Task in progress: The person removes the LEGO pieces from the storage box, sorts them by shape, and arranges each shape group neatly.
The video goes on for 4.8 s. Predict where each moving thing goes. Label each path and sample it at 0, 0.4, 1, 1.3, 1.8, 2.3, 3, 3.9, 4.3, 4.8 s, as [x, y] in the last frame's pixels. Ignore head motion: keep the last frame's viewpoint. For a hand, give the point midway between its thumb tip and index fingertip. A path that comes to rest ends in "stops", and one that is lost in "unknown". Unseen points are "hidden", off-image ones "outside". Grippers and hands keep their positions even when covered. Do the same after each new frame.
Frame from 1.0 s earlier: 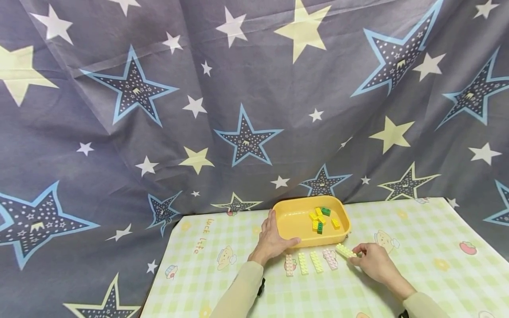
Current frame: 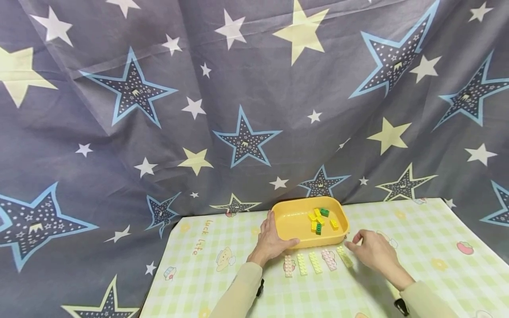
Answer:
green LEGO brick: [318, 228] [318, 228] [318, 226] [319, 226] [317, 224] [318, 222] [318, 230] [305, 269] [294, 284] [291, 289]
left hand: [278, 223] [278, 223] [288, 229] [279, 223] unknown
right hand: [341, 243] [324, 225] [311, 230] [312, 230] [314, 228] [317, 229] [315, 237] [301, 276] [291, 291] [286, 298]

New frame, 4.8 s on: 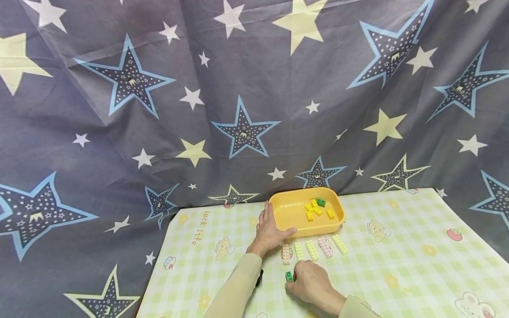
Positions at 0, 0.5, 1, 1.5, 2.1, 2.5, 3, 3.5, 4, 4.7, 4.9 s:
yellow LEGO brick: [309, 216] [309, 216] [309, 216] hidden hidden hidden hidden hidden hidden [309, 246] [309, 255]
right hand: [284, 285] [285, 281] [302, 239] [306, 219] [305, 219] [305, 218] [306, 218] [308, 219] [306, 227] [305, 252] [304, 261]

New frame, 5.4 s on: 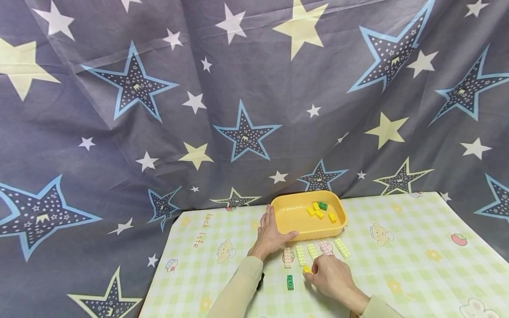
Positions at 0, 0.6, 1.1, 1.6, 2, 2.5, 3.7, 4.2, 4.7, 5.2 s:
right hand: [303, 275] [301, 281] [300, 281] [308, 262] [314, 244] [317, 222] [315, 213] [316, 216] [312, 217] [312, 216]

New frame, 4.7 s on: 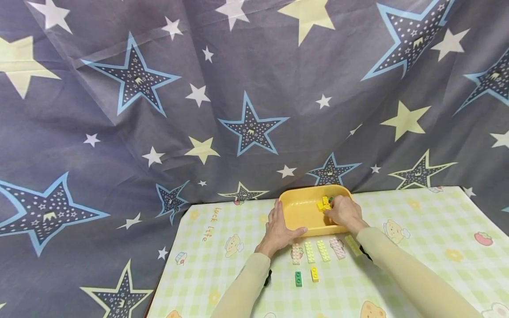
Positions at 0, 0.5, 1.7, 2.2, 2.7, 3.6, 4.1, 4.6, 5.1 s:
yellow LEGO brick: hidden [328, 208] [328, 247] [328, 265] [328, 273] stops
right hand: [322, 213] [321, 212] [322, 251] [322, 269] [322, 276] [320, 278] [324, 269] [326, 241] [321, 222]

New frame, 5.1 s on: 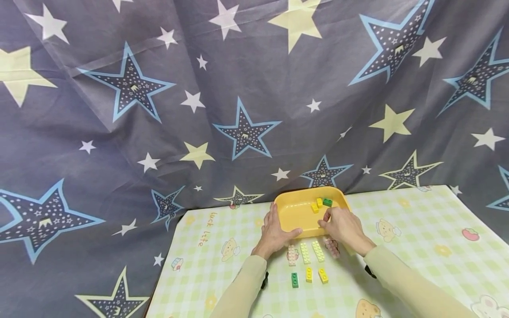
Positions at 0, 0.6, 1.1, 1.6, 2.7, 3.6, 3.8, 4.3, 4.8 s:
yellow LEGO brick: [315, 208] [315, 208] [315, 208] [315, 205] [318, 206] [326, 217] [327, 220] [330, 236] [333, 254]
right hand: [315, 223] [311, 215] [310, 213] [311, 210] [314, 213] [322, 225] [323, 227] [326, 242] [329, 260]

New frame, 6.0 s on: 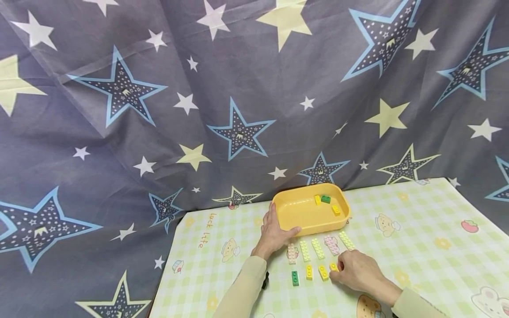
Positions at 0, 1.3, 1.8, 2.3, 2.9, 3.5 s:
right hand: [329, 274] [321, 217] [324, 210] [330, 207] stops

